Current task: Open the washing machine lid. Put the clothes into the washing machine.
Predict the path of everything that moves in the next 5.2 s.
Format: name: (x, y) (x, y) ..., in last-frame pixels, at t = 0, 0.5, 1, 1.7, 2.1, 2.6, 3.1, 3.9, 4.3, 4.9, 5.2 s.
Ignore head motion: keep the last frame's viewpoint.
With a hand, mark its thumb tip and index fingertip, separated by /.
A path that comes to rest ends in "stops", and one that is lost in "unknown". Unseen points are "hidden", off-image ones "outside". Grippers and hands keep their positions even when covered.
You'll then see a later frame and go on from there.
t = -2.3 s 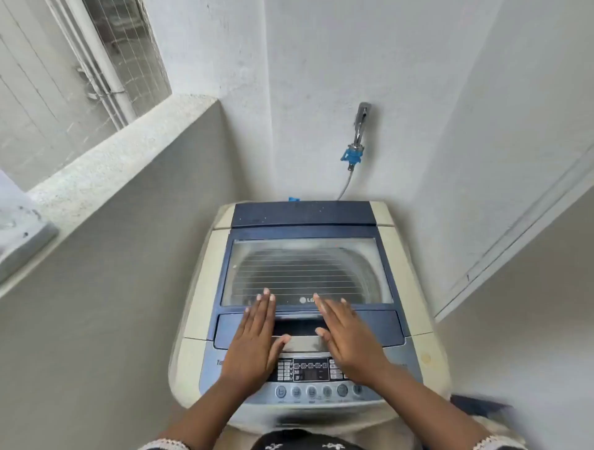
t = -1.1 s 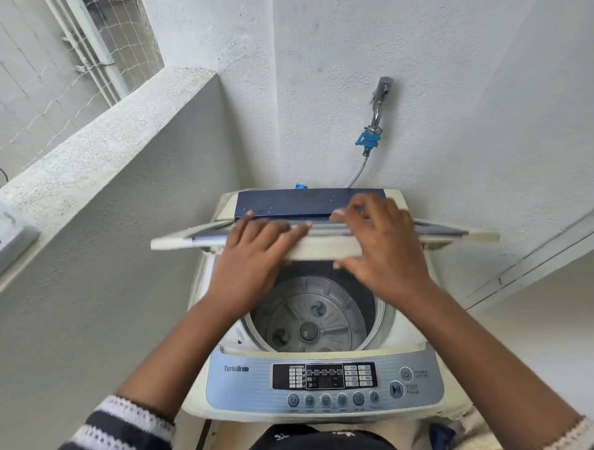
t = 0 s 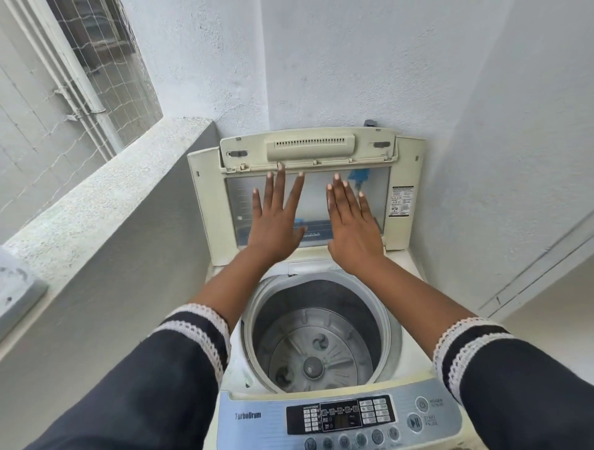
left hand: (306, 225)/(298, 173) (306, 333)/(291, 293) (364, 382)/(367, 350) outside outside outside outside outside outside outside outside
right hand: (335, 232)/(334, 185) (344, 313)/(352, 260) (398, 410)/(405, 357) outside outside outside outside outside outside outside outside

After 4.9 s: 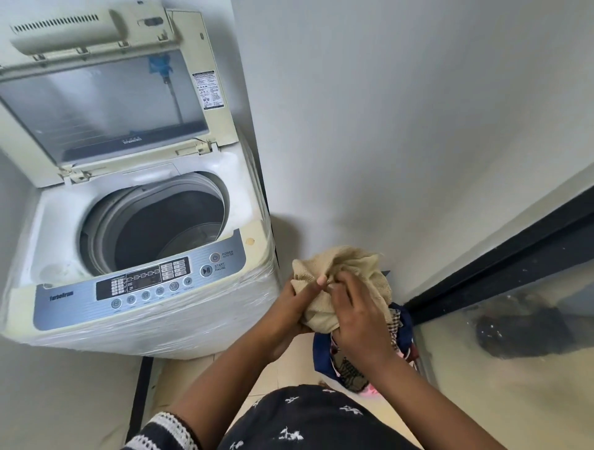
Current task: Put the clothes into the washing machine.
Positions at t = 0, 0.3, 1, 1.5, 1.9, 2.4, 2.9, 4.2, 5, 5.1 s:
beige textured cloth: (339, 283) (314, 284) (319, 290) (275, 274) (210, 245) (179, 238) (193, 268) hidden hidden hidden
maroon and white checked cloth: (394, 327) (394, 327) (394, 327) (394, 327) (394, 327) (394, 327) (394, 327) (394, 327) (372, 306) (372, 303)
left hand: (329, 279)/(327, 271) (306, 287)/(303, 275) (321, 291)/(315, 276) (267, 279)/(251, 267) (172, 246)/(167, 236) (130, 231)/(128, 233) (141, 237)/(142, 240) (348, 302)/(346, 297) (345, 316)/(345, 308) (349, 319)/(348, 301)
right hand: (332, 310)/(328, 286) (315, 310)/(331, 257) (328, 322)/(341, 281) (283, 287)/(285, 263) (201, 247)/(209, 227) (155, 229)/(167, 213) (172, 236)/(188, 229) (365, 319)/(365, 315) (360, 319)/(363, 324) (362, 313)/(362, 319)

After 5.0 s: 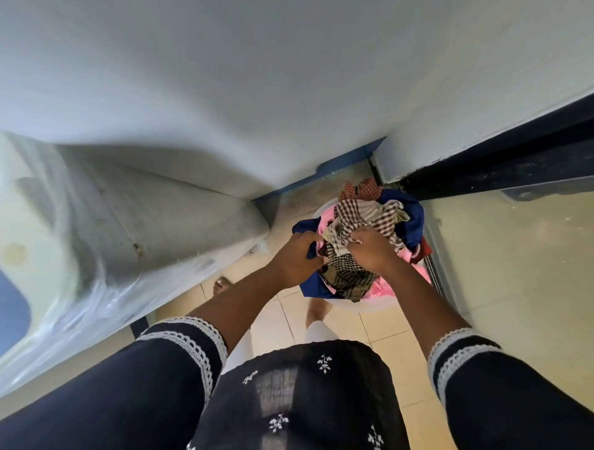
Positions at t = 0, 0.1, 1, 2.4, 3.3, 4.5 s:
maroon and white checked cloth: (364, 221) (362, 225) (232, 339) (10, 330) outside hidden
left hand: (322, 256)/(322, 238) (328, 266)/(323, 233) (180, 330)/(177, 292) outside outside (229, 299)/(241, 280)
right hand: (348, 244)/(353, 245) (348, 245)/(349, 248) (357, 370)/(329, 338) outside outside (314, 314)/(300, 290)

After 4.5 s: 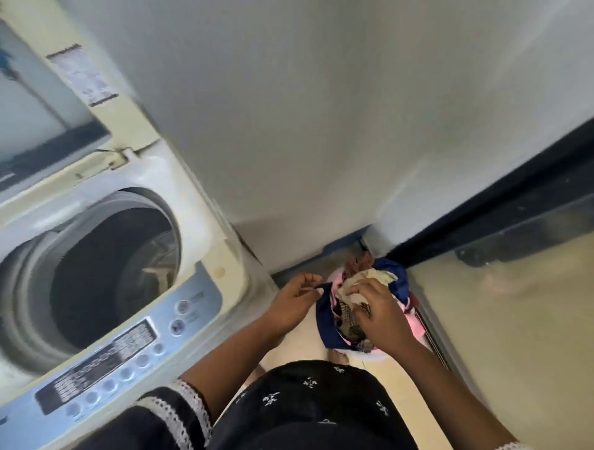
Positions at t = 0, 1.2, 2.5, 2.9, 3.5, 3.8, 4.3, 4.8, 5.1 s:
plain khaki cloth: (367, 283) (367, 283) (357, 240) (335, 281) (332, 272) (325, 278) (297, 279) (166, 275) (131, 285)
left hand: (321, 291)/(323, 284) (339, 314)/(340, 307) (331, 300)/(326, 279) (323, 290)/(333, 276) (316, 306)/(313, 284) (316, 316)/(309, 282) (257, 312)/(259, 283) (101, 300)/(101, 287) (63, 302)/(66, 300)
right hand: (357, 309)/(348, 296) (374, 322)/(367, 304) (402, 256)/(424, 246) (350, 315)/(354, 261) (348, 280)/(331, 279) (374, 288)/(357, 278) (316, 270)/(292, 268) (166, 271)/(163, 264) (123, 267)/(125, 262)

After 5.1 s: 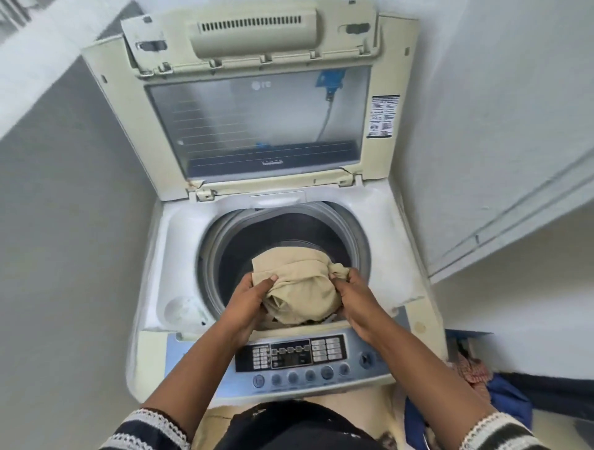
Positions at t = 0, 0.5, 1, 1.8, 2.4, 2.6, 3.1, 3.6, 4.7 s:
plain khaki cloth: (299, 284) (289, 297) (306, 296) stops
rust-red checked cloth: (473, 373) (473, 373) (473, 373) (473, 373) (473, 373) (477, 380) (496, 387) (519, 368) (472, 333)
left hand: (276, 279)/(275, 277) (265, 295)/(258, 294) (260, 280)/(261, 270) (512, 423)/(520, 405) (469, 407)/(475, 395) (470, 405)/(474, 394) (494, 421)/(496, 393) (533, 422)/(522, 360) (485, 397)/(499, 368)
right hand: (329, 273)/(328, 269) (315, 294)/(319, 282) (326, 280)/(318, 269) outside/(542, 436) (486, 432)/(486, 408) (466, 417)/(473, 401) (503, 418)/(500, 404) outside (593, 423)/(572, 362)

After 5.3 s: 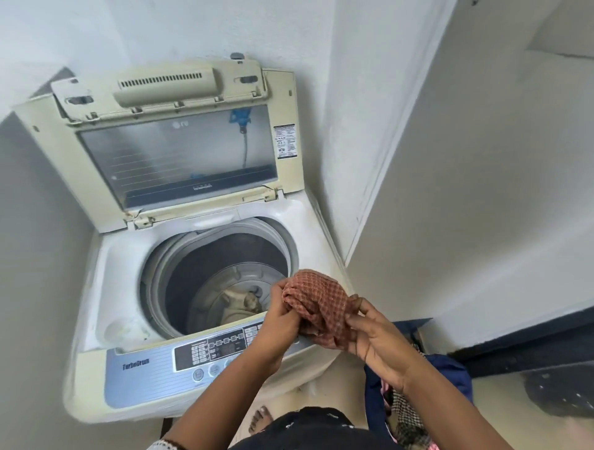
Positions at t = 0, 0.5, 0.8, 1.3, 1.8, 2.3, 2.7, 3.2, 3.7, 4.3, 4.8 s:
rust-red checked cloth: (318, 306) (258, 286) (240, 304) (231, 287) stops
black and beige checked cloth: (407, 413) (407, 413) (407, 413) (407, 413) (407, 413) (407, 413) (407, 413) (416, 372) (416, 374) (433, 360) (411, 375)
left hand: (308, 302)/(303, 283) (231, 285)/(227, 272) (203, 300)/(202, 293) (193, 289)/(191, 279) (267, 276)/(269, 268) (401, 334)/(400, 318) (440, 378)/(445, 371) (417, 386)/(410, 376) (402, 392)/(397, 381) (418, 383)/(408, 335) (419, 348)/(419, 341)
right hand: (343, 316)/(335, 307) (266, 288)/(252, 268) (237, 293)/(225, 283) (228, 292)/(227, 280) (278, 274)/(275, 267) (402, 329)/(400, 318) (446, 403)/(441, 392) (416, 402)/(413, 391) (405, 399)/(408, 396) (473, 338)/(461, 347) (443, 397)/(457, 339)

